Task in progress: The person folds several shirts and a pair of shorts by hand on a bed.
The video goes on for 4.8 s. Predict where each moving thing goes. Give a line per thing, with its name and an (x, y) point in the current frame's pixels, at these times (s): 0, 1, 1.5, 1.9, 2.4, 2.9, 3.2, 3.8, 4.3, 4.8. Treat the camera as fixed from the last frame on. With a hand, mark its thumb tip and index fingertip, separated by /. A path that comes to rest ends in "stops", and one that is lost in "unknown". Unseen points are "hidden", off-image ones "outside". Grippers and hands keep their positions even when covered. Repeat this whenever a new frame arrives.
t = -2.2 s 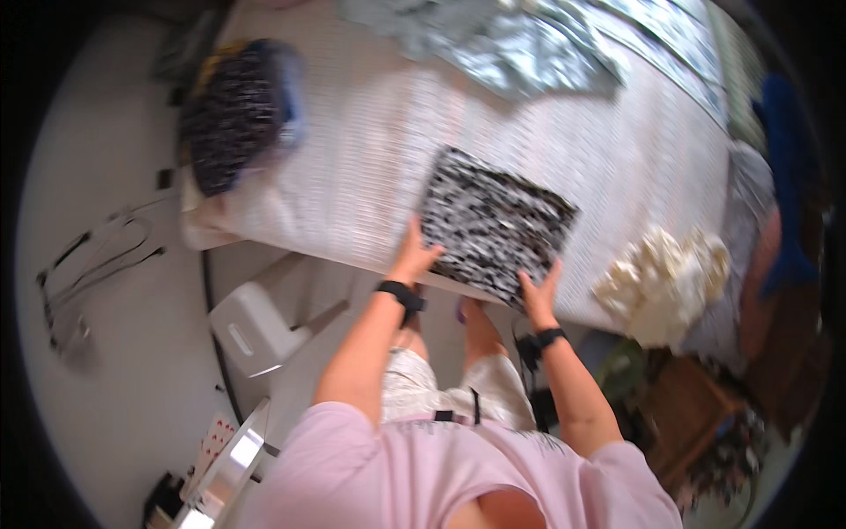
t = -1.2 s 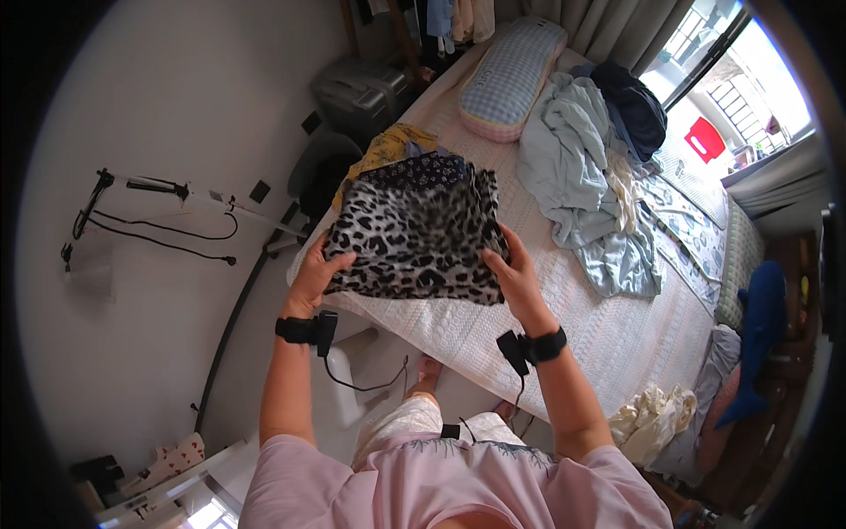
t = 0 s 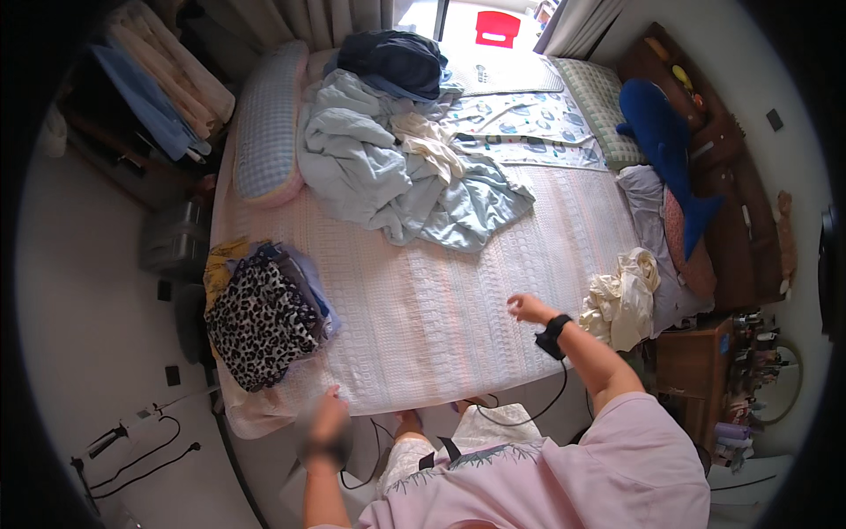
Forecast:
white tank top: (428, 143) (428, 143) (439, 326) (444, 327) (428, 294) (446, 354) (439, 348) (439, 348) (447, 363) (470, 347)
left hand: (348, 408)/(343, 392) (387, 362)/(364, 338) (429, 371)/(423, 366) (443, 399)/(429, 385) (343, 378)/(341, 370) (393, 437)/(389, 431) (394, 420)/(387, 408) (390, 352)/(391, 350) (338, 442)/(349, 445) (341, 425)/(337, 425)
right hand: (509, 311)/(508, 304) (443, 201)/(439, 179) (457, 412)/(432, 401) (486, 302)/(472, 290) (543, 234)/(529, 233) (539, 344)/(536, 345) (543, 337)/(541, 336) (465, 299)/(466, 297) (539, 278)/(533, 283) (605, 249)/(590, 250)

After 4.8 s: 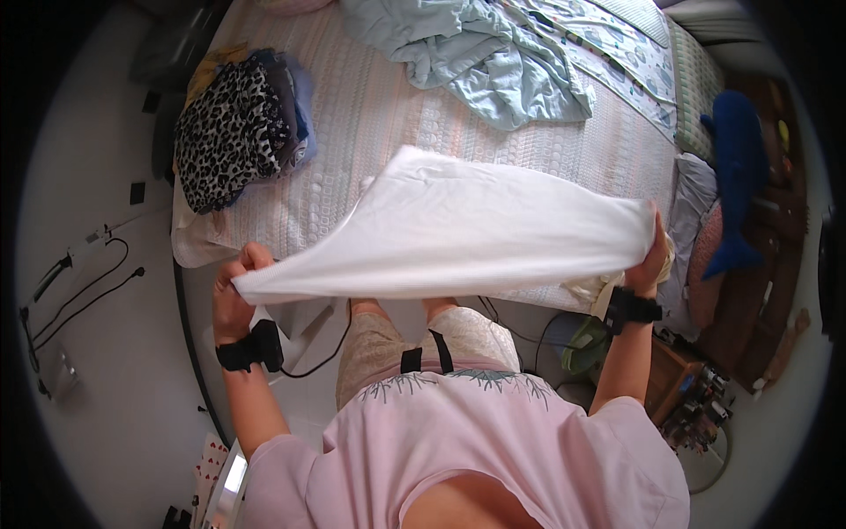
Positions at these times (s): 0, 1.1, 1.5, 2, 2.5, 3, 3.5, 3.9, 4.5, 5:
white tank top: (456, 231) (470, 205) (553, 114) (452, 212) (436, 218) (440, 219) (439, 218) (480, 210) (663, 377) (595, 348)
left hand: (266, 271)/(263, 269) (229, 200)/(246, 187) (172, 111)/(199, 85) (316, 257)/(318, 252) (336, 216)/(335, 213) (334, 260)/(330, 255) (341, 267)/(337, 270) (317, 224)/(319, 217) (214, 48)/outside (254, 79)/(268, 37)
right hand: (655, 214)/(639, 204) (617, 206)/(610, 197) (723, 163)/(715, 141) (540, 285)/(536, 284) (468, 172)/(464, 167) (359, 175)/(363, 160) (364, 167)/(364, 156) (620, 211)/(628, 174) (745, 356)/(773, 328) (753, 361)/(767, 349)

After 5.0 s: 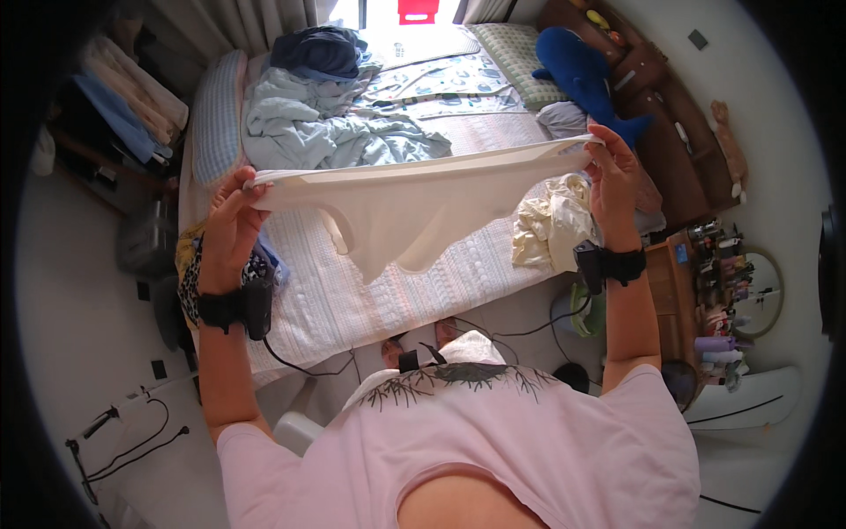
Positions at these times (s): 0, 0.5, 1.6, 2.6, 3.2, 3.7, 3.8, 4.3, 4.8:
white tank top: (416, 205) (450, 177) (424, 267) (430, 244) (426, 245) (421, 259) (421, 260) (421, 266) (429, 276)
left hand: (254, 186)/(253, 172) (306, 128)/(309, 120) (360, 323)/(362, 316) (365, 204)/(361, 204) (350, 214)/(342, 205) (402, 336)/(399, 343) (410, 341)/(405, 349) (406, 348)/(405, 353) (402, 362)/(400, 362)
right hand: (593, 142)/(592, 127) (562, 112)/(556, 106) (500, 314)/(499, 311) (463, 197)/(460, 195) (489, 197)/(488, 193) (488, 314)/(488, 307) (487, 328)/(486, 321) (469, 319)/(469, 325) (485, 332)/(484, 333)

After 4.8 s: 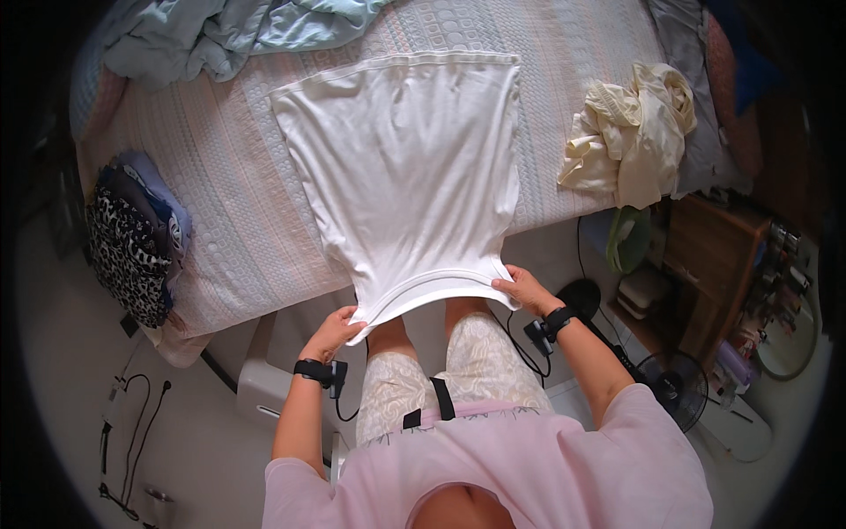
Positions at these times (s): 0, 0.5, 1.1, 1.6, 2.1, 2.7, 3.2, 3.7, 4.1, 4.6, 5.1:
white tank top: (412, 179) (408, 182) (400, 145) (401, 143) (400, 170) (403, 165) (394, 161) (352, 167) (359, 159) (358, 149) (341, 167)
left hand: (366, 322)/(366, 316) (362, 320)/(363, 314) (285, 149)/(293, 153) (332, 236)/(313, 226) (305, 250)/(297, 247) (494, 232)/(501, 205) (463, 234)/(459, 223) (333, 238)/(334, 241) (342, 244)/(345, 247) (347, 227)/(325, 211) (380, 230)/(358, 196)
right hand: (492, 281)/(491, 276) (493, 287)/(492, 284) (501, 114)/(496, 122) (490, 167)/(512, 160) (497, 189)/(505, 180) (498, 116)/(520, 109) (461, 73)/(461, 71) (337, 120)/(330, 84) (388, 106)/(400, 72) (283, 158)/(278, 128) (316, 147)/(315, 120)

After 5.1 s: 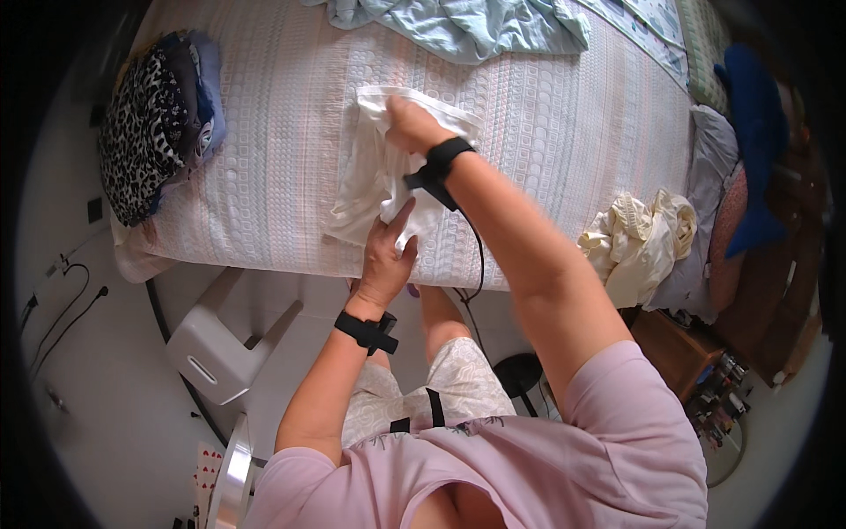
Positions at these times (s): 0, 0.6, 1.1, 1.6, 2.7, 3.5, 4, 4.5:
white tank top: (390, 165) (453, 189) (449, 192) (456, 193) (450, 192) (402, 172) (367, 182) (371, 166)
left hand: (413, 238)/(412, 199) (502, 284)/(528, 275) (377, 138)/(367, 117) (373, 121)/(371, 106) (511, 275)/(524, 268) (408, 243)/(402, 237) (326, 237)/(315, 220) (345, 224)/(323, 202)
right hand: (383, 136)/(390, 112) (573, 216)/(582, 203) (509, 177)/(511, 179) (534, 175)/(553, 166) (536, 192)/(549, 198) (464, 109)/(481, 95) (400, 137)/(400, 103) (402, 101)/(408, 70)

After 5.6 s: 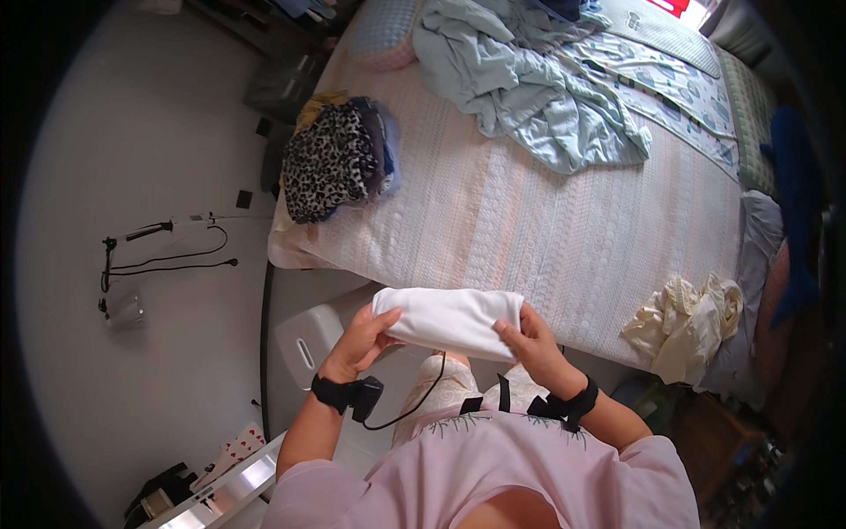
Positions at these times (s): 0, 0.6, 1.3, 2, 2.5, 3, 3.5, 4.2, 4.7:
white tank top: (447, 321) (282, 248) (324, 176) (335, 166) (322, 160) (326, 166) stops
left hand: (397, 309)/(408, 299) (267, 263)/(282, 258) (361, 183)/(370, 182) (348, 202)/(360, 204) (305, 192)/(305, 193) (304, 218)/(305, 219) (353, 199)/(345, 173) (304, 296)/(300, 278) (297, 311)/(287, 292)
right hand: (498, 323)/(493, 308) (325, 229)/(332, 219) (352, 132)/(360, 128) (372, 129)/(379, 108) (362, 158)/(377, 151) (378, 165)/(392, 158) (484, 302)/(495, 299) (644, 353)/(654, 354) (647, 326)/(659, 318)

